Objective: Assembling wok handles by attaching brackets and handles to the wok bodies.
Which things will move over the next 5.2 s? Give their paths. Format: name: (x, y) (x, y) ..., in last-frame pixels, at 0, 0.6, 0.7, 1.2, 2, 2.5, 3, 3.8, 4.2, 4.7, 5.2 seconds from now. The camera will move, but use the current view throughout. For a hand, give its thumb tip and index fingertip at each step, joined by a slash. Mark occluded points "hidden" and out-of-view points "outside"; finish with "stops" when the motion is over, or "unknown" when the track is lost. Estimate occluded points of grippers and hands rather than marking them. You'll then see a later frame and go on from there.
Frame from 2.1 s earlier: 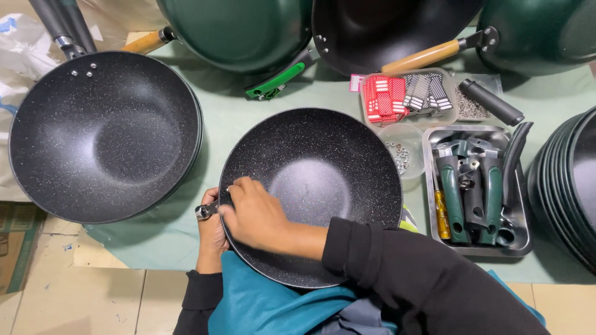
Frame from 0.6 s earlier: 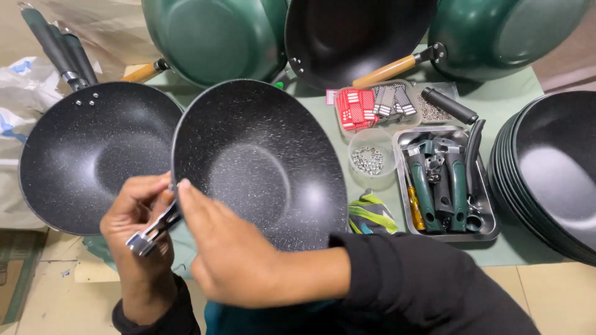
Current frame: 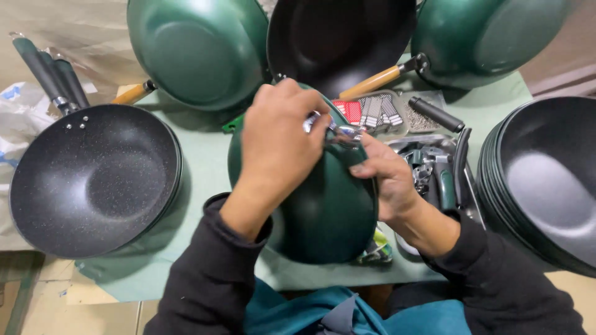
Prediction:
green wok with speckled black interior: (305, 186) (322, 193) (319, 193) (314, 199) (314, 203) stops
chrome handle bracket: (337, 132) (378, 151) (376, 152) (374, 148) (375, 151) stops
left hand: (327, 117)/(324, 115) (363, 137)/(362, 134) (361, 138)/(359, 135) (353, 143)/(355, 143) (358, 145)/(354, 147) (358, 145)/(353, 146) (358, 146)/(353, 146) (356, 145)/(353, 147) (354, 142)/(353, 147) (358, 142)/(354, 145) (358, 146)/(353, 149)
right hand: (356, 172)/(332, 137) (380, 165)/(365, 149) (375, 165)/(363, 153) (383, 148)/(366, 161) (361, 160)/(358, 171) stops

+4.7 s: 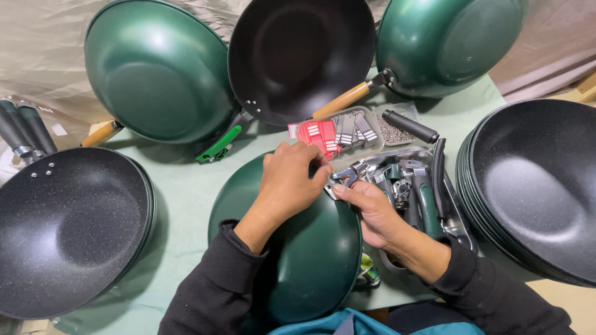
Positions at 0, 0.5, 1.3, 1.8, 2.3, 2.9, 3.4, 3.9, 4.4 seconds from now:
right hand: (333, 187)/(330, 196) (333, 188)/(331, 196) (334, 187)/(330, 195) (340, 188)/(336, 193) (333, 197)/(329, 197) (340, 195)/(338, 195) (344, 194)/(345, 196) (337, 192)/(340, 196) (337, 191)/(340, 196)

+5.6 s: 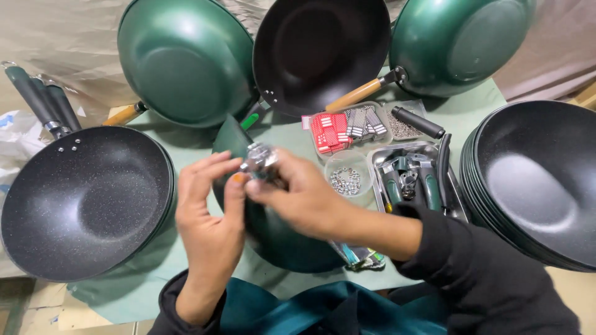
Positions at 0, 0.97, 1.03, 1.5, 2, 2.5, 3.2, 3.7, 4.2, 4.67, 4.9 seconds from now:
green wok with speckled black interior: (275, 209) (249, 224) (250, 224) (262, 223) stops
chrome handle bracket: (260, 162) (149, 253) (151, 252) (170, 250) (168, 255) (168, 255) (168, 256) (168, 256) (171, 254) (165, 255) (165, 255)
left hand: (239, 175)/(240, 165) (182, 318)/(174, 310) (183, 316)/(175, 310) (191, 280)/(186, 277) (195, 246)/(189, 243) (193, 250)/(185, 248) (191, 249)/(185, 246) (192, 250)/(186, 246) (187, 259)/(189, 248) (174, 273)/(178, 264) (198, 245)/(198, 232)
right hand: (250, 186)/(246, 171) (155, 261)/(175, 245) (157, 260)/(177, 245) (192, 251)/(202, 238) (341, 167)/(339, 171) (347, 177)/(349, 179) (346, 179)/(343, 178) (351, 176)/(350, 177) (350, 179)/(354, 179) (280, 190)/(279, 189) (205, 229)/(208, 226)

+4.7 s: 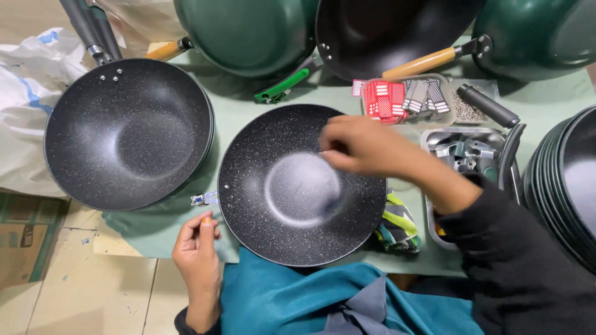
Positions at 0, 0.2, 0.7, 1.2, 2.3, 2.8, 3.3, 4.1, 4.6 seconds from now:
chrome handle bracket: (205, 199) (205, 199) (205, 199) (206, 200) (206, 197) (206, 196) (209, 191) stops
small silver screw: hidden (242, 183) (221, 196) (232, 197) (232, 195) (232, 194) (234, 189) stops
left hand: (207, 220)/(211, 212) (235, 197)/(235, 183) (217, 197)/(219, 195) (218, 208)/(218, 207) (231, 200)/(221, 204) (231, 201)/(219, 204) (233, 197)/(222, 199) (235, 190)/(228, 194) (235, 191)/(227, 190)
right hand: (330, 154)/(329, 153) (247, 181)/(250, 178) (227, 198)/(226, 195) (233, 198)/(234, 197) (233, 197)/(231, 194) (234, 196)/(232, 193) (233, 191)/(235, 187) stops

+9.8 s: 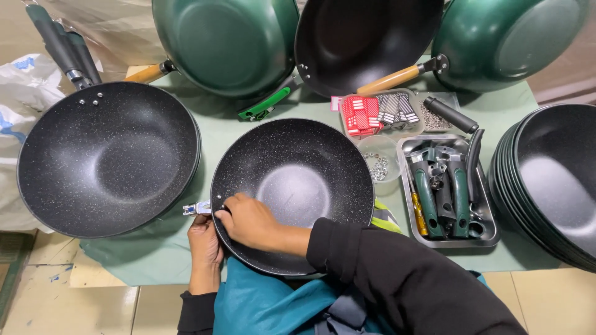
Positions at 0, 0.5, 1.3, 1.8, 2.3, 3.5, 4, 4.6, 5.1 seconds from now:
green wok with speckled black interior: (292, 196) (291, 196) (275, 183) (296, 172) (353, 169) (364, 168) stops
chrome handle bracket: (197, 208) (196, 208) (162, 213) (287, 103) (403, 99) (421, 100) stops
left hand: (222, 211)/(214, 210) (220, 212)/(216, 209) (192, 218)/(185, 211) (263, 124)/(275, 114) (382, 107)/(378, 105) (405, 110)/(400, 103) stops
right hand: (220, 213)/(228, 208) (214, 250)/(226, 204) (219, 250)/(203, 208) (289, 186)/(279, 156) (401, 146)/(395, 134) (414, 131)/(411, 128) (413, 133)/(410, 129) stops

